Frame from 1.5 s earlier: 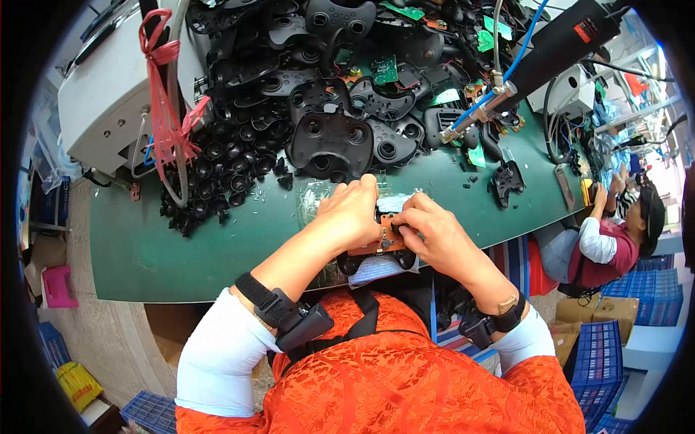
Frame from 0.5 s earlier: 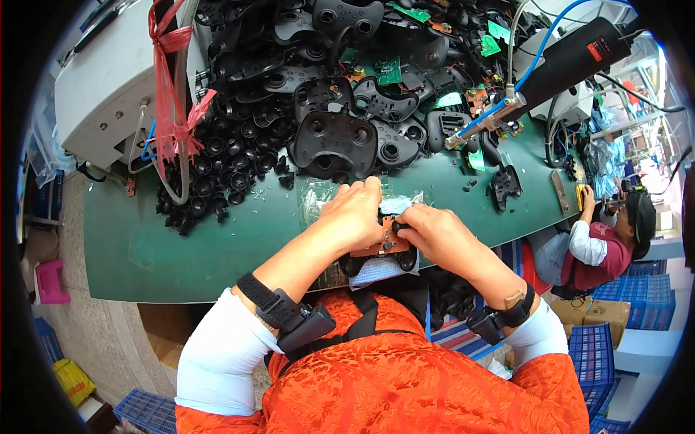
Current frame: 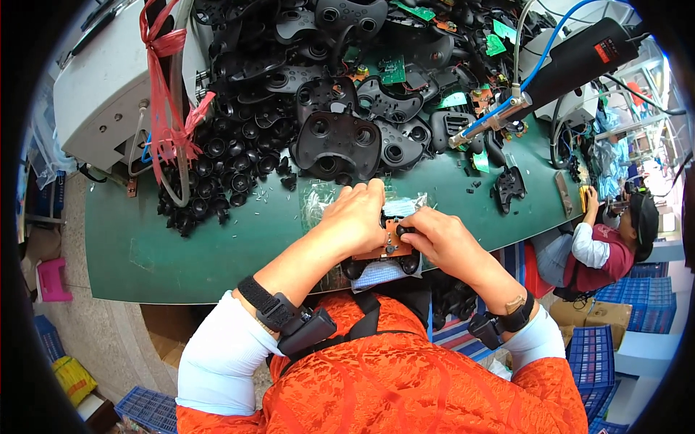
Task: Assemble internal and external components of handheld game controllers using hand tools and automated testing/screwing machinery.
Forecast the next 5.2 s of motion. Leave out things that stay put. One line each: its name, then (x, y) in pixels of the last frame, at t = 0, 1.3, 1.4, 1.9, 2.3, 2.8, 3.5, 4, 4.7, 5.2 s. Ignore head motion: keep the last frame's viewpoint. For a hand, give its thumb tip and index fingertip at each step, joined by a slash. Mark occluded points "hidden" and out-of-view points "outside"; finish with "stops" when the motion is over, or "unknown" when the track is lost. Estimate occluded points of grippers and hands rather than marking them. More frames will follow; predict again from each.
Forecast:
black controller base with orange circuit board: (383, 244) (383, 243) (384, 244) (383, 243) (383, 243) (384, 243) (386, 241) (372, 247) (374, 229) (375, 224)
right hand: (407, 238)/(412, 228) (403, 238)/(412, 229) (403, 238)/(411, 229) (409, 238)/(406, 220) (405, 235)/(409, 226) (404, 235)/(411, 228) (415, 269)/(419, 250) (403, 261)/(404, 239) (386, 253)/(382, 236) (370, 258)/(373, 246)

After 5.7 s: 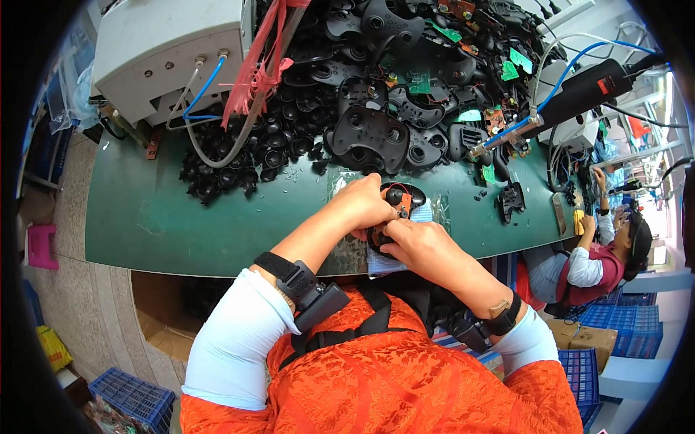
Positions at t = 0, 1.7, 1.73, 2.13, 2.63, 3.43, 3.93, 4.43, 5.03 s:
black controller base with orange circuit board: (394, 216) (396, 216) (397, 216) (394, 220) (392, 223) (393, 224) (394, 224) (394, 227) (380, 227)
left hand: (391, 219)/(374, 200) (393, 219)/(375, 198) (394, 219)/(375, 198) (392, 219)/(375, 199) (396, 221)/(388, 191) (366, 231)/(374, 206) (372, 237)/(373, 206) (386, 246)/(391, 215) (382, 244)/(388, 208)
right hand: (387, 251)/(390, 236) (387, 251)/(390, 237) (387, 251)/(390, 237) (407, 243)/(413, 219) (421, 217)/(426, 195) (414, 219)/(415, 204) (415, 224)/(419, 204) (410, 226)/(412, 212) (386, 235)/(385, 222)

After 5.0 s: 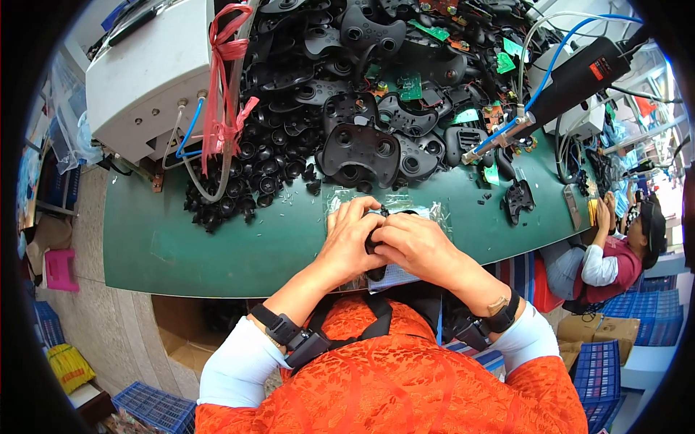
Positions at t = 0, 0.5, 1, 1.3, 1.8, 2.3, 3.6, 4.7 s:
black controller base with orange circuit board: (378, 242) (376, 241) (378, 241) (391, 237) (395, 239) (395, 239) (393, 240) (400, 241)
black controller front shell with buttons: (519, 200) (519, 200) (519, 200) (519, 200) (519, 200) (519, 200) (513, 179) (497, 212)
left hand: (382, 257)/(386, 221) (385, 258)/(384, 223) (384, 258)/(384, 223) (391, 257)/(388, 225) (371, 250)/(372, 228) (372, 250)/(371, 227) (356, 271)/(354, 216) (351, 234)/(340, 191)
right hand: (383, 250)/(380, 238) (381, 250)/(375, 235) (375, 247)/(374, 235) (397, 235)/(398, 213) (427, 237)/(429, 219) (424, 243)/(430, 230) (489, 169)/(501, 159) (536, 210)/(528, 209)

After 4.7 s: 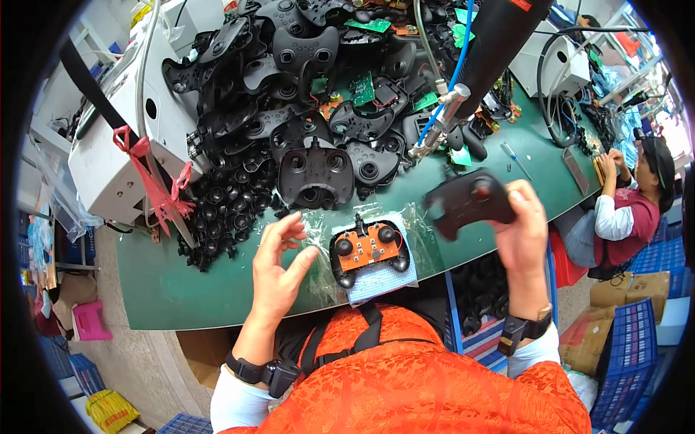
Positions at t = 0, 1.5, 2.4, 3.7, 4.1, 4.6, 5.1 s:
black controller base with orange circuit board: (368, 250) (368, 250) (354, 260) (333, 249) (371, 251) (364, 259) (364, 259)
black controller front shell with buttons: (470, 203) (371, 244) (374, 237) (374, 248) (397, 222) (368, 247) (375, 242)
left hand: (319, 254)/(302, 215) (319, 256)/(323, 243) (341, 269)/(338, 250) (325, 262)/(314, 253) (338, 273)/(334, 243) (334, 272)/(337, 251) (343, 268)/(335, 258)
right hand: (515, 192)/(506, 193) (395, 263)/(390, 212) (396, 256)/(394, 207) (366, 259)/(377, 212) (410, 246)/(418, 196) (397, 264)/(387, 216) (397, 264)/(394, 215)

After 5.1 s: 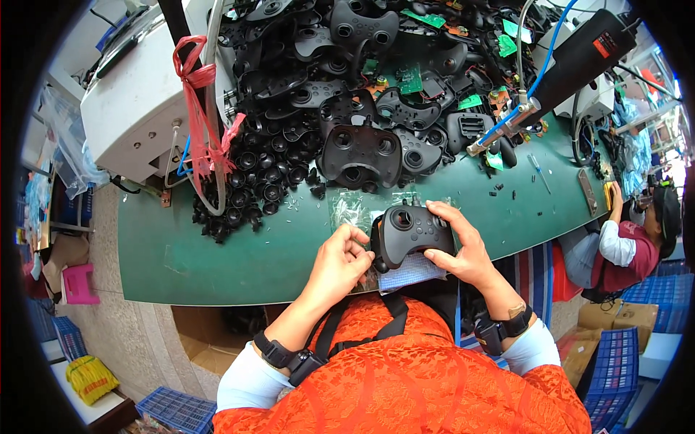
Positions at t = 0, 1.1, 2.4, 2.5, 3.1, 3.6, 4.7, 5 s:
black controller front shell with buttons: (416, 231) (413, 234) (403, 237) (403, 237) (403, 247) (399, 257) (400, 248) (402, 248)
left hand: (372, 255)/(364, 243) (364, 244)/(365, 230) (390, 248)/(375, 219) (390, 248)/(375, 220) (383, 266)/(369, 233) (385, 277)/(385, 236) (398, 236)/(391, 220) (397, 243)/(394, 220)
right hand: (428, 255)/(432, 207) (429, 255)/(430, 208) (430, 253)/(432, 219) (429, 253)/(431, 220) (427, 265)/(431, 245) (427, 270)/(428, 253) (411, 269)/(414, 216) (414, 266)/(422, 214)

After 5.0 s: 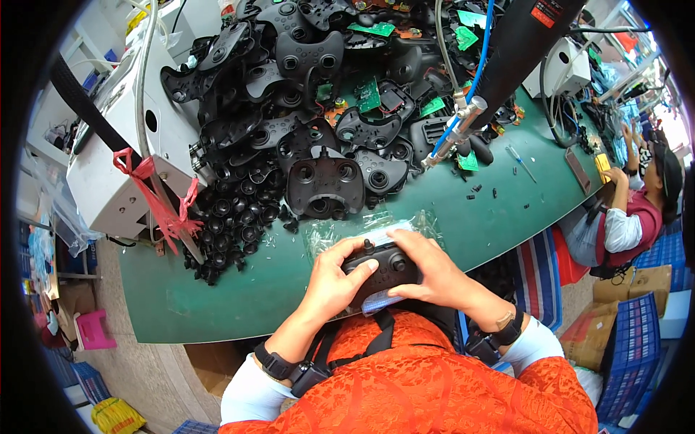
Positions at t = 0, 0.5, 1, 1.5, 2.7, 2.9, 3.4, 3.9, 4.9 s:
black controller base with orange circuit board: (376, 260) (378, 263) (371, 263) (378, 263) (376, 258) (377, 262) (378, 269) (384, 253) (385, 245)
black controller front shell with buttons: (379, 269) (379, 273) (371, 273) (378, 272) (376, 245) (377, 249) (378, 258) (384, 257) hidden
left hand: (373, 264)/(369, 242) (374, 276)/(372, 252) (364, 272)/(361, 251) (373, 271)/(370, 250) (339, 250)/(342, 238) (343, 254)/(349, 241) (358, 276)/(354, 253) (362, 238)/(359, 236) (405, 271)/(403, 231)
right hand: (394, 285)/(393, 234) (399, 283)/(393, 253) (399, 274)/(388, 254) (392, 287)/(391, 249) (415, 268)/(401, 234) (411, 275)/(401, 244) (406, 275)/(403, 247) (403, 226)/(406, 232) (471, 76)/(475, 56)

